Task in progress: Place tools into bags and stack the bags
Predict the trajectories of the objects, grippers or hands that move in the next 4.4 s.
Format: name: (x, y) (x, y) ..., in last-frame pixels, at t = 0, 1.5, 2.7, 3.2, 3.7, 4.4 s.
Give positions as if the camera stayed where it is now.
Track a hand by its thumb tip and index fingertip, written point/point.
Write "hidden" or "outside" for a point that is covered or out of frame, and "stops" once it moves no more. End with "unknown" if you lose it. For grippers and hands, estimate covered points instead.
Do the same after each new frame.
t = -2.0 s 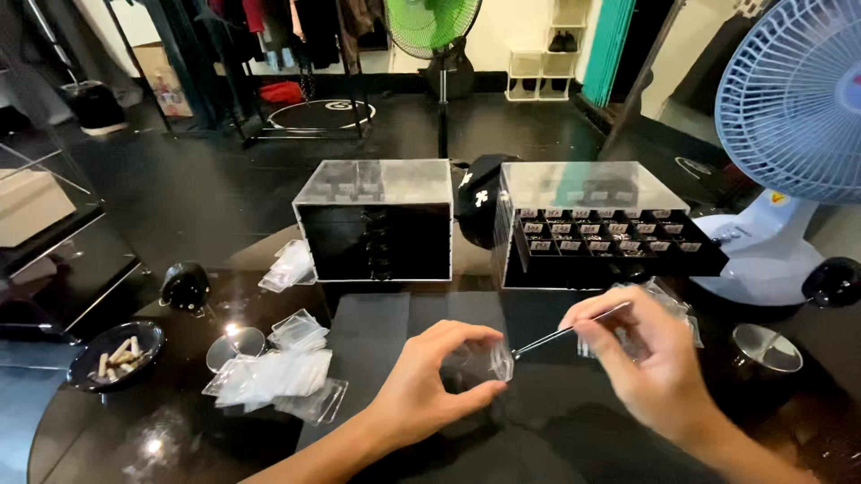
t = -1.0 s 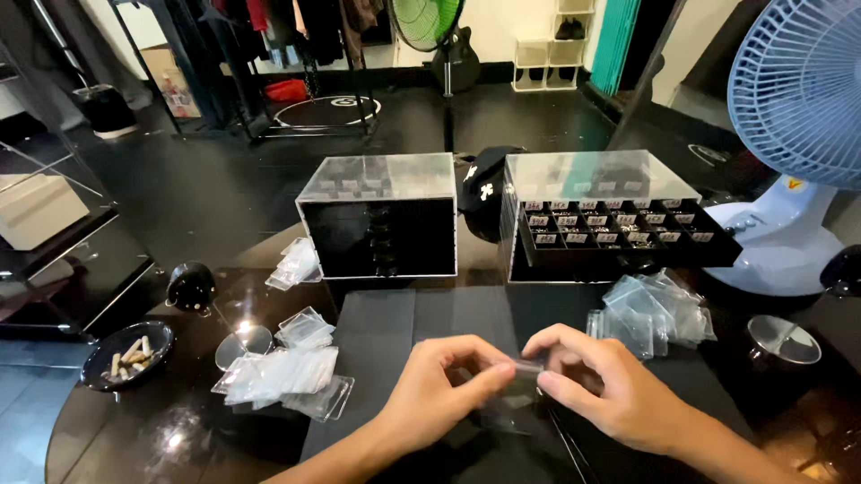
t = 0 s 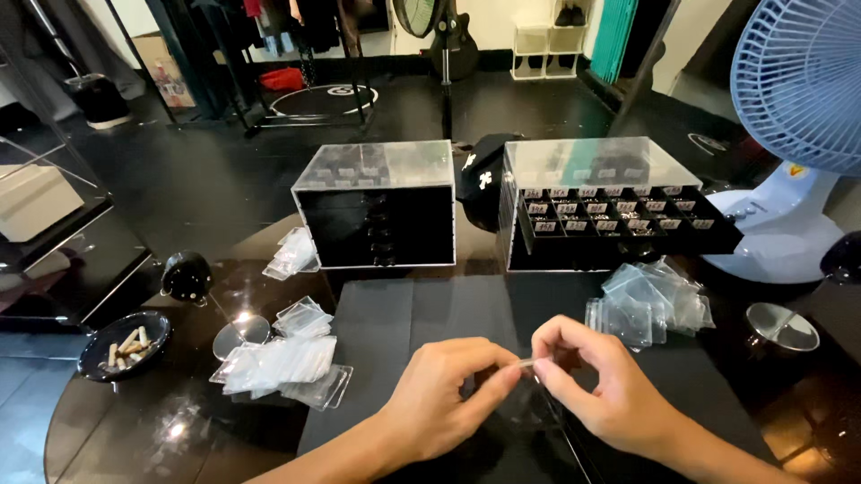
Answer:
metal tweezers: (566, 438) (566, 438) (566, 438) (566, 438) (566, 438) (539, 420)
small clear zip bag: hidden (304, 314) (522, 348) (513, 392) (505, 385) (466, 337)
left hand: (515, 372)/(520, 380) (320, 331)/(298, 320) (520, 377)/(526, 360) (504, 367)/(525, 384) (525, 391)/(521, 369) (479, 357)/(481, 314)
right hand: (538, 363)/(543, 373) (584, 319)/(570, 293) (539, 372)/(541, 385) (522, 387)/(541, 402) (524, 368)/(540, 383) (558, 368)/(550, 375)

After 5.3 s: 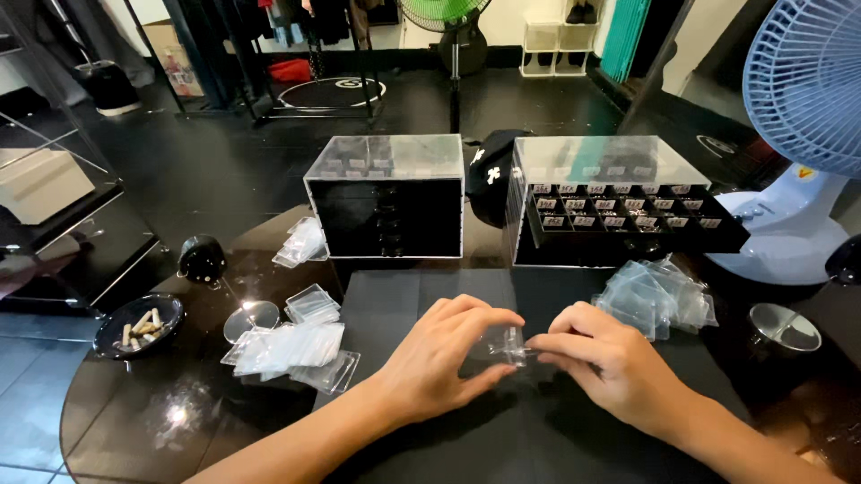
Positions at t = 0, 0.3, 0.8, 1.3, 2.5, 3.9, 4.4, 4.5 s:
metal tweezers: (549, 352) (558, 337) (563, 318) (719, 202) (603, 304) (537, 393) stops
small clear zip bag: (496, 347) (497, 344) (499, 339) (498, 346) (493, 337) (526, 365) stops
left hand: (514, 370)/(517, 325) (513, 367)/(516, 321) (514, 362)/(516, 320) (513, 367)/(519, 329) (513, 360)/(507, 302) (521, 350)/(512, 355) stops
right hand: (546, 357)/(531, 347) (550, 348)/(537, 334) (596, 302)/(586, 313) (719, 202)/(717, 207) (620, 303)/(615, 305) (538, 350)/(541, 361) stops

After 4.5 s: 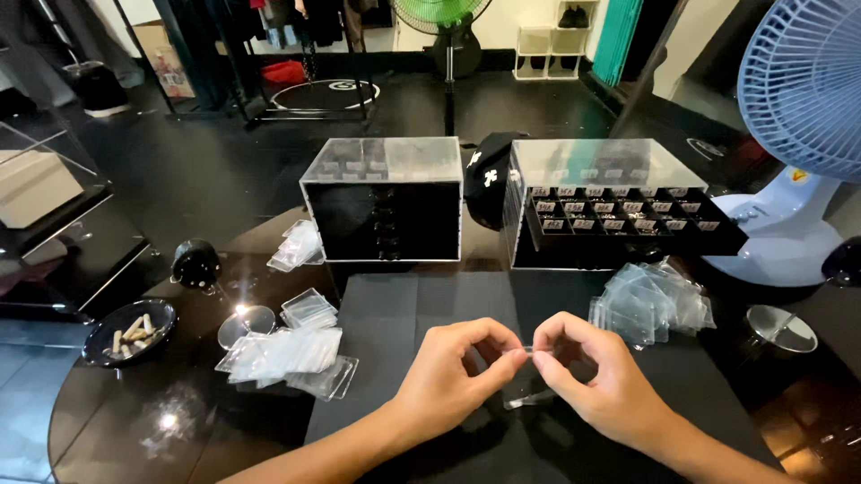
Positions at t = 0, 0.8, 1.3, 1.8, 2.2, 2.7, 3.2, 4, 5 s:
metal tweezers: (535, 397) (535, 397) (535, 397) (535, 397) (535, 397) (535, 397) (535, 397) hidden (553, 355)
small clear zip bag: (526, 367) (533, 352) (616, 304) hidden hidden hidden hidden hidden hidden
small clear zip bag: hidden hidden hidden hidden (335, 233) (521, 358) (519, 366) (510, 361) (476, 335)
left hand: (523, 356)/(518, 363) (513, 339)/(526, 350) (354, 264)/(345, 274) (282, 301)/(294, 291) (322, 244)/(337, 229) (515, 364)/(507, 343) (520, 365)/(536, 360) (545, 390)/(528, 345) (498, 348)/(492, 319)
right hand: (538, 356)/(540, 364) (551, 336)/(549, 342) (628, 296)/(614, 265) (570, 336)/(554, 307) (568, 337)/(547, 313) (536, 362)/(536, 367) (536, 364)/(520, 380) (526, 366)/(538, 373) (561, 366)/(566, 365)

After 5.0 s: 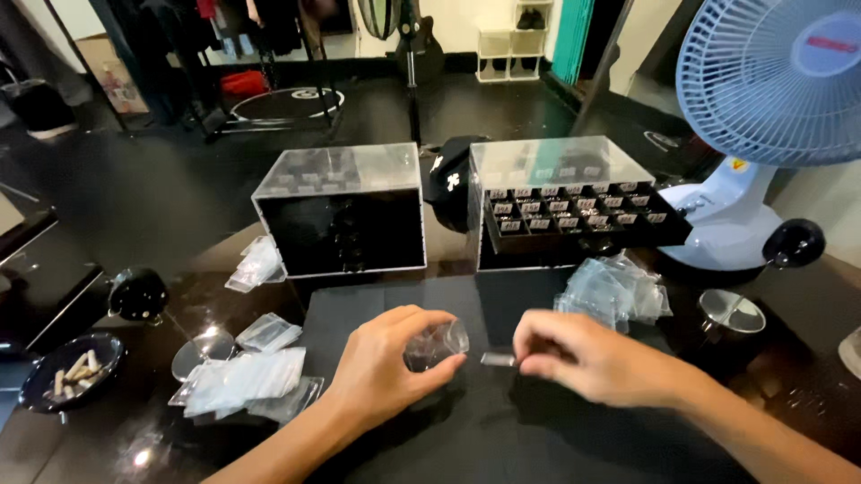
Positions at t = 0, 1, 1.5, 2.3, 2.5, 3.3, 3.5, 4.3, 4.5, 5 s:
metal tweezers: (509, 360) (660, 191) (665, 191) (522, 371) (488, 413) (508, 429) stops
small clear zip bag: (437, 344) (442, 350) (449, 346) (437, 335) (449, 361) (490, 375) (486, 378) (507, 333) (560, 312) hidden
left hand: (459, 356)/(452, 326) (462, 365)/(458, 335) (468, 365)/(460, 329) (453, 339)/(451, 339) (439, 329)/(445, 352) (479, 381)/(479, 390) (476, 377)/(469, 395) (466, 365)/(483, 351) (417, 327)/(418, 307) (260, 335)/(257, 321)
right hand: (523, 367)/(528, 366) (635, 199)/(642, 203) (658, 185)/(655, 198) (507, 369)/(499, 352) (493, 419)/(497, 410) (491, 370)/(495, 380) (488, 372)/(490, 382) (519, 323)/(515, 329) (562, 302)/(554, 297) (536, 325)/(524, 294)

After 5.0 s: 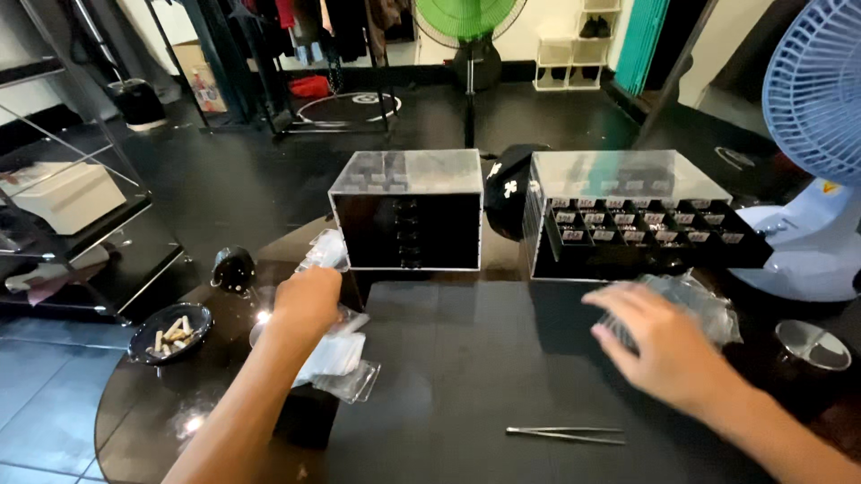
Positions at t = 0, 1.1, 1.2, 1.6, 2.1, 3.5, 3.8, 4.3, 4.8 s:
metal tweezers: (565, 434) (565, 434) (565, 434) (565, 434) (565, 434) (566, 413) (708, 258) (729, 210) (748, 210)
small clear zip bag: hidden (538, 352) (547, 358) (555, 359) (544, 386) (509, 338) (510, 343) stops
left hand: (326, 317)/(324, 305) (529, 341)/(518, 338) (531, 348)/(515, 346) (541, 356)/(552, 351) (532, 360)/(553, 373) (523, 349)/(518, 324) (522, 356)/(519, 327) stops
right hand: (596, 334)/(585, 302) (566, 342)/(558, 350) (569, 342)/(560, 348) (561, 352)/(552, 354) (547, 370)/(552, 378) (567, 412)/(579, 414) (716, 244)/(707, 238) (720, 214)/(737, 210) (740, 207)/(761, 207)

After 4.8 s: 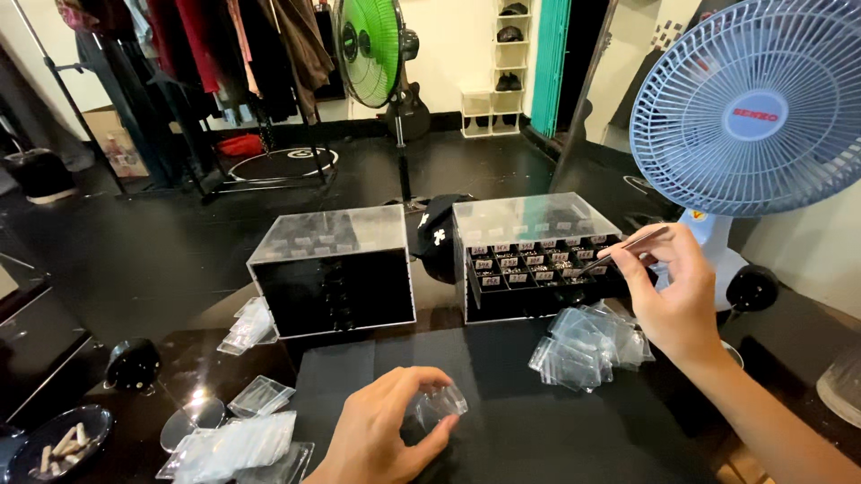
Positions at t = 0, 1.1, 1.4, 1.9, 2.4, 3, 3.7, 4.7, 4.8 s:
metal tweezers: (622, 251) (482, 463) (505, 465) stops
small clear zip bag: (437, 406) (430, 388) (467, 412) (477, 423) (478, 425) (485, 411) (572, 324) hidden hidden
left hand: (452, 418)/(446, 388) (437, 388)/(449, 389) (466, 419)/(487, 407) (466, 416)/(462, 428) (471, 420)/(466, 429) (471, 418)/(466, 429) (280, 379)/(255, 376) unknown
right hand: (616, 248)/(632, 247) (490, 467)/(497, 461) (485, 415)/(493, 408) (489, 418)/(496, 424) (486, 420)/(493, 427) (496, 394)/(501, 404) (579, 319)/(585, 326) (526, 374)/(515, 374) (529, 372)/(518, 378)

